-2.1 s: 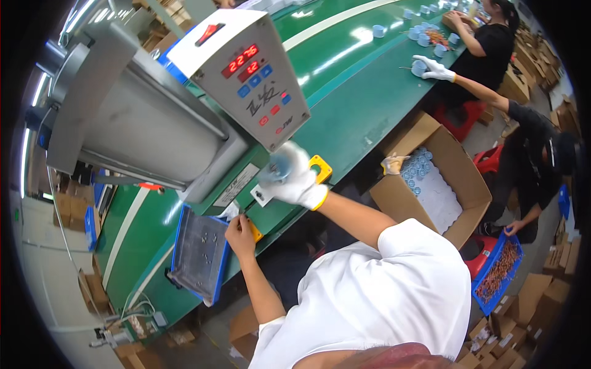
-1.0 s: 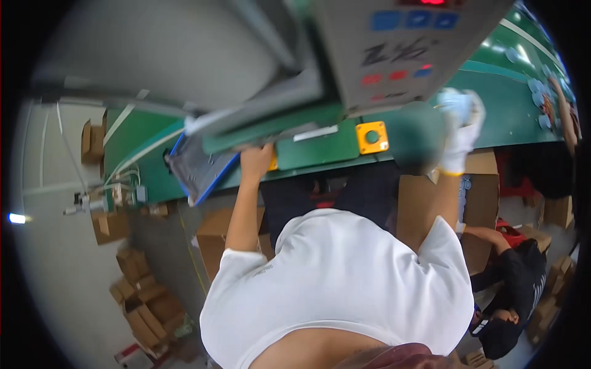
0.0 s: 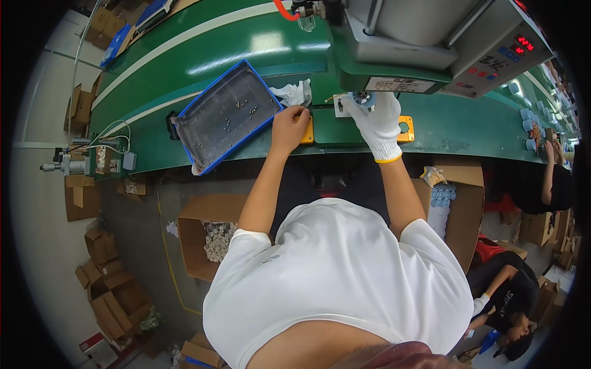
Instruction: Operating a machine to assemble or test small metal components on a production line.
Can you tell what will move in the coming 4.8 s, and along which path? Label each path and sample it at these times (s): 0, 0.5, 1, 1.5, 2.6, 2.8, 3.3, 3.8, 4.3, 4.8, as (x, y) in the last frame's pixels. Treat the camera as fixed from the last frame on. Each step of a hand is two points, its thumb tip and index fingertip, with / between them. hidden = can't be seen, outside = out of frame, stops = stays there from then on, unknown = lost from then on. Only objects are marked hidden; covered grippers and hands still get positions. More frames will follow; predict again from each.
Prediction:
left hand: (308, 111)/(306, 112) (308, 111)/(307, 112) (307, 111)/(306, 112) (307, 112)/(306, 112) (307, 112)/(306, 112) (284, 104)/(281, 100) (270, 101)/(269, 98) (295, 135)/(295, 132) (296, 121)/(295, 121) (311, 104)/(308, 104)
right hand: (344, 99)/(363, 87) (349, 99)/(363, 85) (349, 100)/(368, 87) (347, 100)/(364, 88) (346, 103)/(365, 94) (353, 102)/(367, 89) (350, 98)/(368, 86) (407, 129)/(408, 123) (403, 118)/(402, 114) (403, 123)/(400, 115)

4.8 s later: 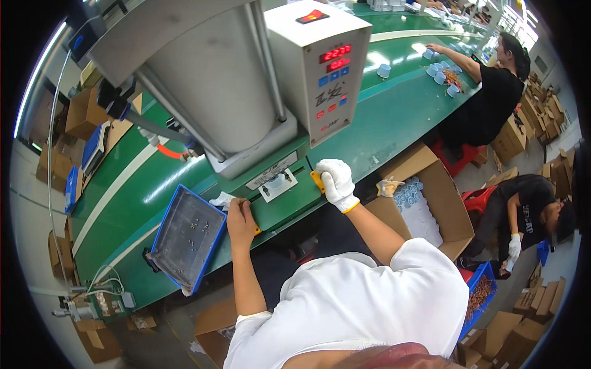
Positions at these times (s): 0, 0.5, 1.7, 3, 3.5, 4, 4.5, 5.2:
left hand: (246, 201)/(244, 201) (252, 200)/(249, 198) (262, 223)/(257, 220) (256, 220)/(246, 213) (251, 189)/(238, 182) (252, 199)/(240, 197) (251, 192)/(237, 187) (202, 252)/(200, 252)
right hand: (323, 173)/(319, 168) (328, 173)/(323, 170) (335, 171)/(330, 168) (321, 158)/(325, 149) (276, 185)/(294, 144) (328, 106)/(344, 97) (336, 93)/(342, 90) (338, 112)/(343, 106)

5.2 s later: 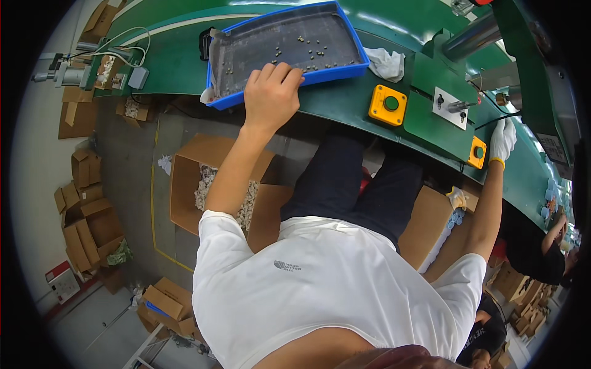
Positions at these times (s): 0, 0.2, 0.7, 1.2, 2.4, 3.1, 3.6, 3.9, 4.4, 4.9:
light blue plastic cup with wire: hidden hidden hidden hidden hidden (539, 209) (534, 204) (533, 204) (501, 155) (477, 107)
left hand: (299, 77)/(298, 74) (295, 75)/(294, 74) (308, 95)/(301, 87) (261, 97)/(253, 88) (284, 49)/(262, 27) (278, 44)/(267, 26) (259, 47)/(259, 34) (263, 40)/(261, 35) (289, 28)/(288, 25) unknown
right hand: (503, 116)/(506, 116) (502, 114)/(506, 115) (502, 113)/(504, 115) (503, 115)/(505, 116) (501, 111)/(502, 112) (525, 151)/(533, 154) (532, 193)/(535, 209) (534, 199)/(529, 205) (495, 149)/(511, 135) (463, 108)/(489, 93)

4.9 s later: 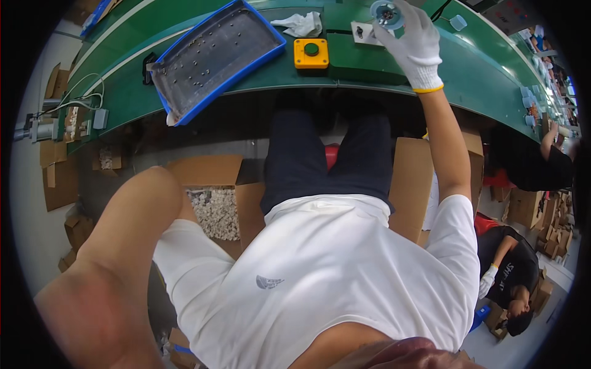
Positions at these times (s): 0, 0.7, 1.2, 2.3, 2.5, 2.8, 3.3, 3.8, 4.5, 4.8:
right hand: (383, 29)/(397, 2) (384, 11)/(400, 9) (417, 42)/(429, 31) (430, 57)/(424, 52) (423, 59)/(419, 53) (421, 59)/(416, 53) (420, 59)/(416, 54) stops

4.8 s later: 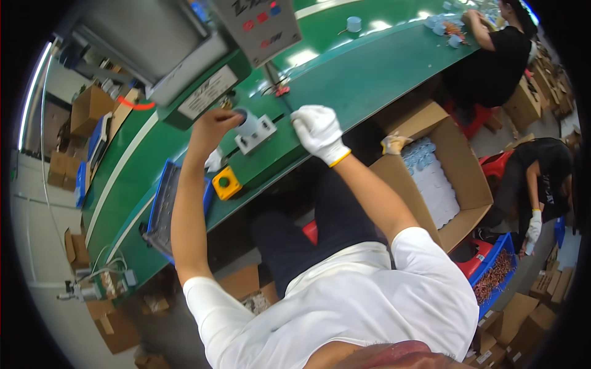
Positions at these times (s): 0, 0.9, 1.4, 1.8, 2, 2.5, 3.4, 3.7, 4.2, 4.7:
light blue plastic cup with wire: (246, 122) (246, 122) (246, 122) (246, 122) (246, 122) (246, 122) (246, 122) (238, 116) (252, 105) (308, 43)
left hand: (240, 119)/(237, 116) (234, 173)/(229, 174) (235, 174)/(232, 182) (234, 176)/(230, 180) (235, 162)/(230, 162) (237, 173)/(223, 164) (186, 192)/(184, 192) (180, 190)/(180, 190) (219, 169)/(220, 169) (226, 164)/(226, 168)
right hand: (299, 120)/(298, 118) (310, 116)/(308, 119) (313, 121)/(309, 114) (305, 108)/(305, 105) (287, 106)/(287, 102) (286, 114)/(286, 107) (260, 126)/(264, 102) (238, 125)/(239, 101) (249, 116)/(256, 92) (297, 49)/(304, 49)

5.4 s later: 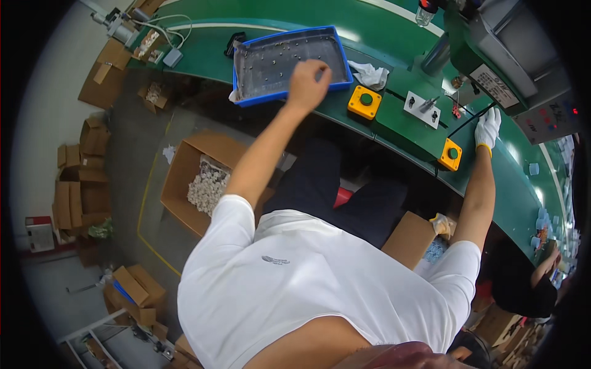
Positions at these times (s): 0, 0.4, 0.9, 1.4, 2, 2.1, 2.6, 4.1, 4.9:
light blue plastic cup with wire: hidden hidden hidden hidden hidden hidden hidden (519, 202) (438, 97)
crumpled white cloth: (370, 75) (370, 75) (367, 77) (364, 71) (373, 199) (363, 218) (369, 218) (366, 68) (366, 68)
left hand: (329, 71)/(327, 68) (358, 75)/(357, 66) (359, 76)/(359, 74) (356, 72)/(357, 69) (362, 208)/(373, 206) (358, 222)/(369, 223) (373, 213)/(377, 221) (382, 102)/(382, 89) (385, 101)/(384, 89)
right hand: (482, 113)/(489, 104) (478, 119)/(490, 117) (475, 132)/(483, 132) (474, 117)/(484, 116) (368, 214)/(380, 203) (363, 226)/(371, 216) (382, 228)/(390, 219) (517, 195)/(518, 196) (423, 96)/(442, 113)

